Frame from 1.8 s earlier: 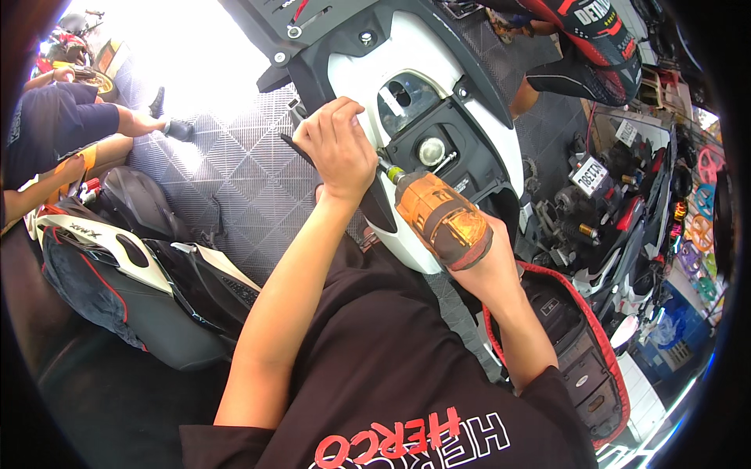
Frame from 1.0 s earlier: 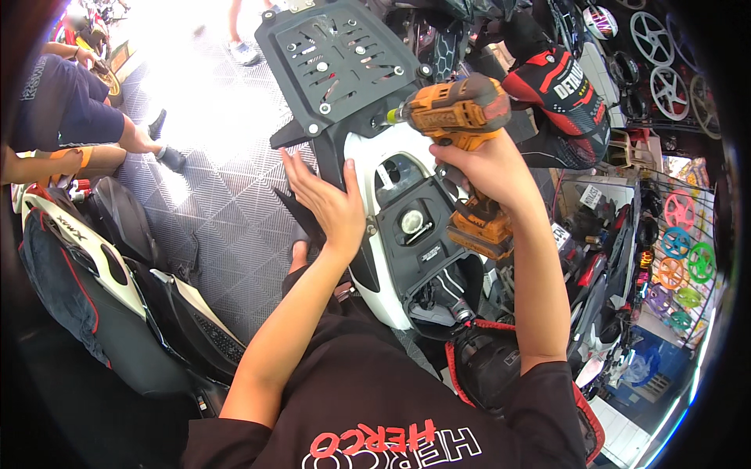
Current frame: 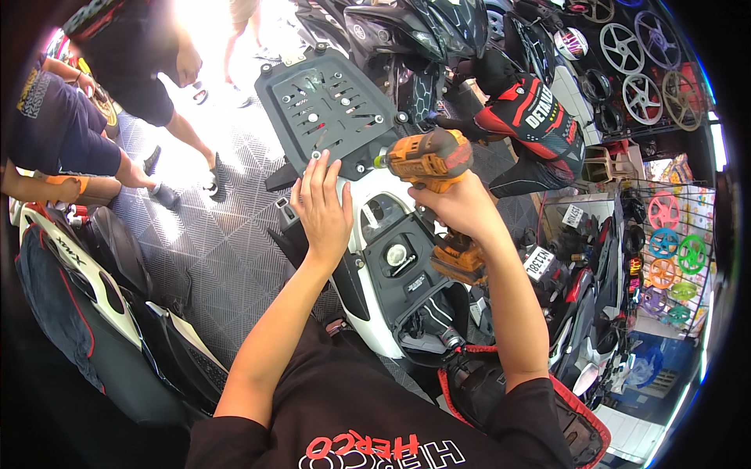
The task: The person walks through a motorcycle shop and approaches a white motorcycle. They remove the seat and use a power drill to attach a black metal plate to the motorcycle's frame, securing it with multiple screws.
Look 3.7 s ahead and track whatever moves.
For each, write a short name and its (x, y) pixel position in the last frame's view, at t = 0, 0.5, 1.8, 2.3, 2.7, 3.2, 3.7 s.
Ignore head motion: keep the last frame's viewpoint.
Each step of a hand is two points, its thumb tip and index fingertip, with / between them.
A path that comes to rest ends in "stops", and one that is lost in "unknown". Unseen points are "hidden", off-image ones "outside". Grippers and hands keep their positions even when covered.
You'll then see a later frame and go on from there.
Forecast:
orange cordless impact driver: (432, 165) (415, 163) (397, 143) (398, 148) (396, 157) (453, 148) (472, 283)
left hand: (344, 188)/(334, 163) (338, 188)/(334, 164) (336, 188)/(333, 168) (336, 189)/(334, 169) (336, 189)/(333, 169) (335, 191)/(333, 171) (306, 149)/(294, 149)
right hand: (414, 194)/(418, 178) (402, 191)/(405, 172) (401, 178)/(398, 162) (398, 181)/(397, 164) (402, 183)/(402, 166) (442, 185)/(437, 152) (447, 294)/(453, 273)

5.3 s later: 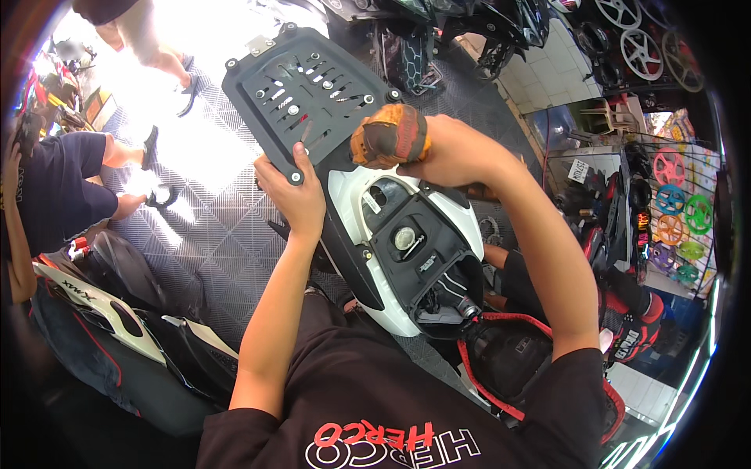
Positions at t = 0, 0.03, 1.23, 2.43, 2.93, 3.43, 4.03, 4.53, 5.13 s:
orange cordless impact driver: (394, 138) (394, 136) (389, 143) (504, 278) (477, 233) (413, 153) (402, 146) (402, 147) (500, 206)
right hand: (405, 172)/(401, 151) (405, 172)/(399, 149) (402, 172)/(408, 151) (480, 287)/(486, 267) (451, 248)/(455, 231) (402, 183)/(407, 160) (400, 180)/(405, 157) (401, 183)/(406, 163) (481, 222)/(486, 211)

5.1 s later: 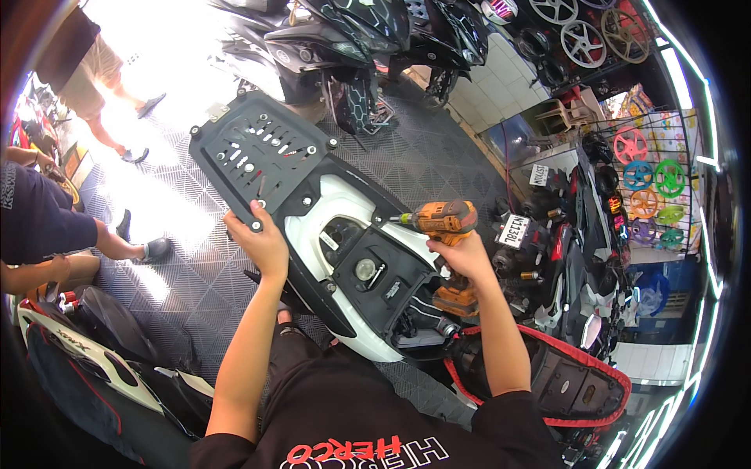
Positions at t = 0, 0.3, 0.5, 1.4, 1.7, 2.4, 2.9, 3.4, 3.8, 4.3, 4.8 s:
orange cordless impact driver: (446, 223) (427, 225) (423, 226) (428, 226) (450, 249) (422, 340) (419, 332) (409, 318) (411, 318) (447, 325) (447, 325)
left hand: (254, 203)/(246, 208) (250, 204)/(242, 207) (251, 204)/(243, 207) (258, 198)/(235, 203) (269, 214)/(235, 209) (377, 231)/(374, 221) (361, 211)/(354, 207) (364, 210)/(357, 207) (362, 207)/(353, 205) (358, 208)/(352, 205) (357, 215)/(351, 209)
right hand: (430, 241)/(434, 230) (413, 243)/(418, 237) (411, 243)/(414, 229) (415, 241)/(421, 225) (436, 265)/(438, 255) (421, 346)/(424, 326) (417, 340)/(425, 316) (407, 324)/(414, 302) (408, 326)/(418, 304) (554, 411)/(568, 400) (442, 331)/(450, 314)

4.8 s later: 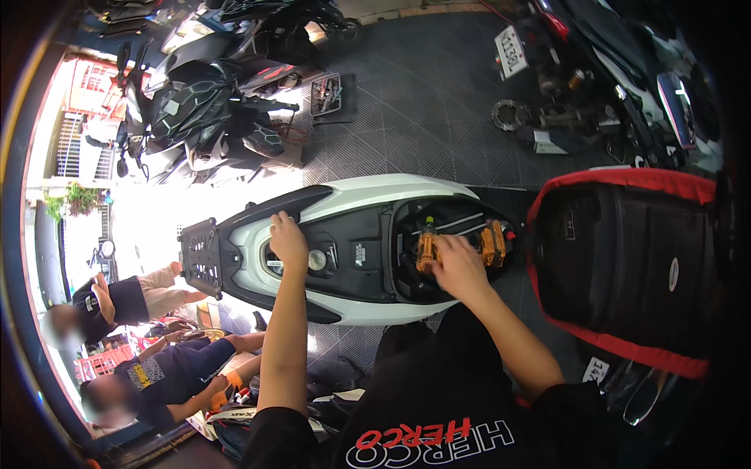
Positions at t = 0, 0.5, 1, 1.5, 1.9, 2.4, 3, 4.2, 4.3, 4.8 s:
orange cordless impact driver: (446, 250) (447, 240) (321, 218) (305, 216) (303, 213) (331, 227) (456, 273) (416, 261) stops
silver mounting bolt: hidden hidden (291, 216) hidden hidden hidden (274, 225) (291, 313) stops
left hand: (292, 219)/(285, 220) (304, 214)/(297, 217) (301, 251)/(293, 244) (311, 270)/(304, 264) (299, 237)/(293, 234) (308, 214)/(299, 213) (272, 218)/(270, 225) (299, 300)/(298, 304) stops
right hand: (435, 265)/(433, 239) (450, 253)/(453, 236) (304, 240)/(314, 218) (297, 233)/(302, 212) (299, 230)/(304, 208) (329, 247)/(336, 226) (462, 279)/(449, 253) (310, 294)/(303, 287) stops

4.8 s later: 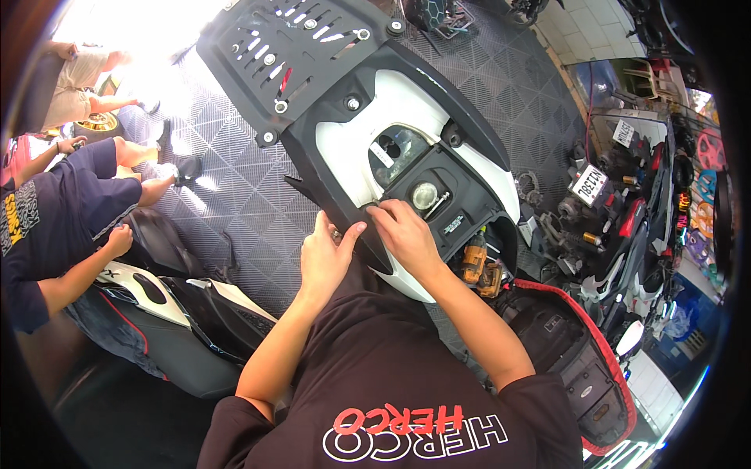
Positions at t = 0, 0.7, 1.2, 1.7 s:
silver mounting bolt: (334, 232) (335, 231) (320, 227) (343, 254)
left hand: (361, 225)/(337, 219) (364, 223)/(338, 224) (333, 229)/(318, 213) (348, 248)/(338, 242)

